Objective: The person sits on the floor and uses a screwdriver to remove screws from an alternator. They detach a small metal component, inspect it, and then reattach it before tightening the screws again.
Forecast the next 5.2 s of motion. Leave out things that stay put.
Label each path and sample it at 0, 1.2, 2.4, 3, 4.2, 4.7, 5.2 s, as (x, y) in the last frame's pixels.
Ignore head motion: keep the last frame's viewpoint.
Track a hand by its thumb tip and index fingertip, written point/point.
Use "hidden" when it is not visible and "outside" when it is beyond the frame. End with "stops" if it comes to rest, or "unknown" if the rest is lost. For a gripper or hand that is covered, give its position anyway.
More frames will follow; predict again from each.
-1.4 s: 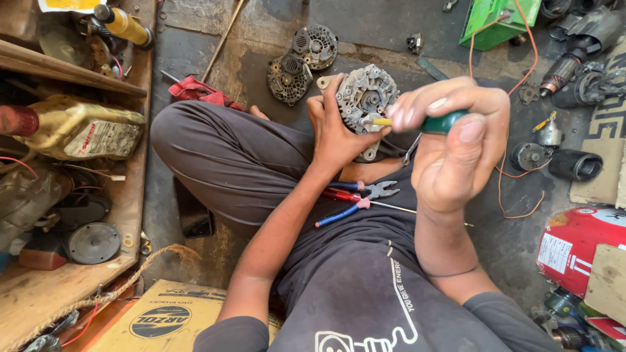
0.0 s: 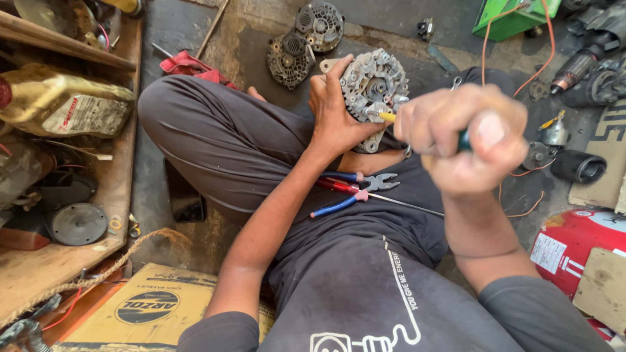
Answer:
green-handled screwdriver with yellow shaft: (435, 131) (466, 75) (401, 49) (406, 70) (396, 73) (451, 32) (468, 47)
small metal brush holder: (377, 111) (377, 111) (377, 111) (377, 111) (377, 111) (377, 111) (383, 83)
silver alternator: (374, 90) (383, 65) (380, 57) (379, 57) (375, 69) (380, 54) (390, 60)
left hand: (388, 124)/(346, 59) (380, 118)/(374, 31) (384, 117)/(367, 39) (381, 119)/(364, 42) (370, 126)/(362, 51) (380, 110)/(372, 53) (369, 86)/(378, 67)
right hand: (493, 120)/(459, 146) (555, 86)/(488, 80) (383, 90)/(417, 88) (426, 111)/(434, 119) (459, 124)/(440, 128) (520, 14)/(486, 13) (537, 6)/(480, 9)

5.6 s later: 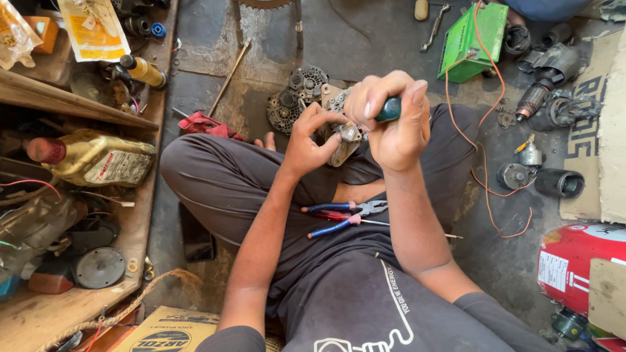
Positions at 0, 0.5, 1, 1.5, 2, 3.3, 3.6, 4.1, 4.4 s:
green-handled screwdriver with yellow shaft: (381, 113) (374, 118) (383, 120) (391, 120) (394, 117) (393, 116) (390, 104) (395, 111) (392, 116)
right hand: (427, 88)/(379, 102) (412, 85)/(369, 111) (447, 106)/(393, 103) (354, 115)/(364, 104) (356, 114)/(364, 105) (351, 111)/(363, 105) (353, 123)/(357, 106) (353, 117)/(358, 96) (351, 125)/(359, 91)

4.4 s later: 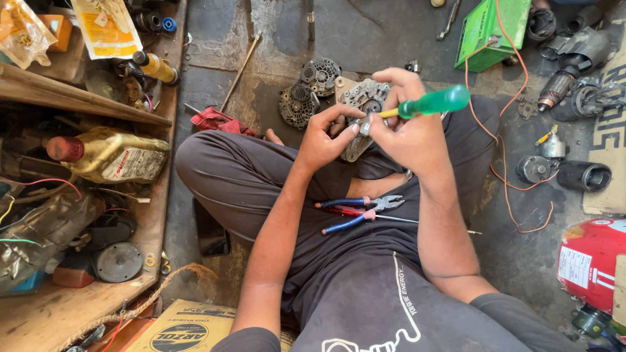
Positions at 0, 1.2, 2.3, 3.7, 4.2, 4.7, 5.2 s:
green-handled screwdriver with yellow shaft: (413, 109) (423, 99) (451, 104) (420, 143) (414, 140) stops
left hand: (356, 128)/(361, 115) (357, 129)/(362, 116) (353, 129)/(359, 117) (360, 130)/(360, 116) (357, 120)/(349, 116) (366, 148)/(358, 113) (366, 140)/(364, 113)
right hand: (370, 119)/(378, 83) (377, 105)/(379, 88) (400, 98)/(408, 90) (411, 126)/(403, 149) (402, 128)/(394, 149) stops

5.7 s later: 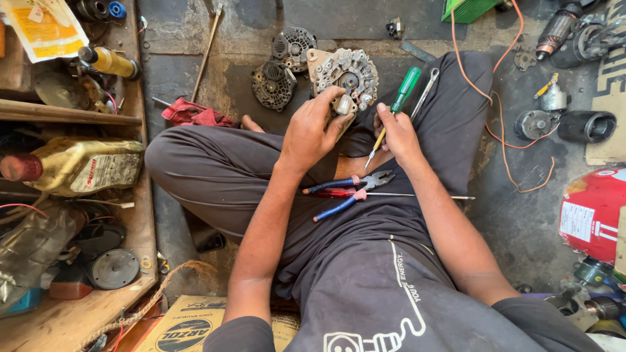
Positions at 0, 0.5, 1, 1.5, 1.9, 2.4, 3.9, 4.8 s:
green-handled screwdriver with yellow shaft: (393, 111) (393, 112) (397, 111) (386, 129) (357, 159) stops
small metal brush holder: (343, 104) (343, 106) (311, 117) (315, 116) (326, 109) (343, 110) stops
left hand: (347, 117)/(340, 89) (352, 118)/(340, 91) (287, 115)/(321, 110) (288, 100)/(327, 113) (306, 99)/(337, 102) (319, 107)/(344, 110) (326, 111)/(346, 116) (342, 125)/(343, 120)
right hand: (380, 102)/(376, 124) (380, 103)/(375, 124) (380, 106)/(376, 124) (376, 136)/(385, 134) (384, 151)/(391, 135) (340, 126)/(352, 92) (342, 125)/(354, 100) (359, 115)/(349, 99)

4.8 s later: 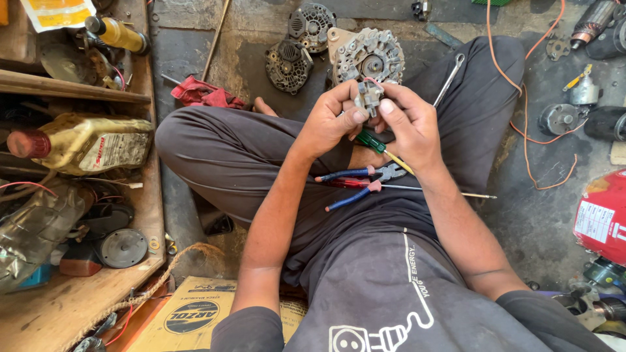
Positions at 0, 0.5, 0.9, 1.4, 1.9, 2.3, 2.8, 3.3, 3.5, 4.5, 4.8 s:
small metal brush holder: (369, 97) (377, 98) (379, 96) (380, 93) (376, 95) (378, 91) (381, 91) (381, 93) (380, 93) (383, 106) (385, 111)
left hand: (362, 112)/(363, 106) (369, 118)/(370, 105) (371, 103)/(375, 99) (373, 98)/(380, 98) (369, 102)/(380, 92) (379, 100)/(377, 100) (381, 105)/(376, 100) (384, 106)/(377, 106) (382, 106)/(376, 103) (376, 115)/(378, 94) (373, 118)/(378, 95)
right hand: (382, 102)/(372, 83) (389, 103)/(384, 78) (381, 105)/(389, 68) (378, 105)/(389, 69) (375, 108)/(387, 76) (377, 102)/(384, 67) (385, 99)/(386, 68) (383, 99)/(398, 73) (390, 101)/(394, 85) (404, 105)/(402, 96) (407, 101)/(408, 91)

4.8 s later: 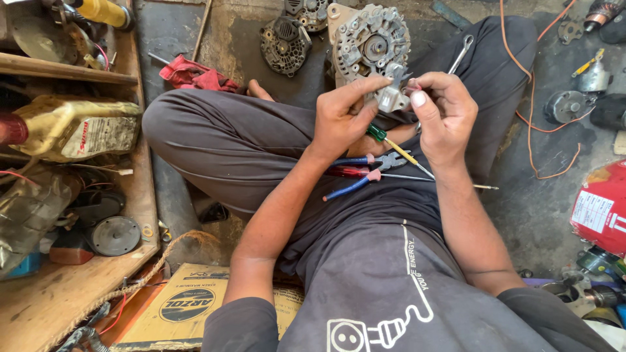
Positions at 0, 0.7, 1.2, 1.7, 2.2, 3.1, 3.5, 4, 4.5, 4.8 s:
small metal brush holder: (390, 96) (398, 101) (373, 105) (356, 82) (363, 81) (364, 79) (360, 78) (359, 78) (359, 78) (364, 79)
left hand: (377, 103)/(383, 79) (383, 109)/(385, 93) (363, 115)/(364, 93) (352, 89)/(346, 68) (354, 90)/(351, 65) (354, 87)/(348, 62) (350, 83)/(346, 60) (346, 82)/(346, 63) (347, 81)/(345, 62) (352, 83)/(350, 65)
right hand: (415, 86)/(416, 75) (413, 84)/(410, 74) (390, 94)/(397, 76) (368, 92)/(378, 85) (374, 87)/(385, 73) (371, 94)/(387, 69) (376, 88)/(386, 70) (378, 81)/(383, 68) (378, 74)/(386, 72) (380, 78)/(388, 74)

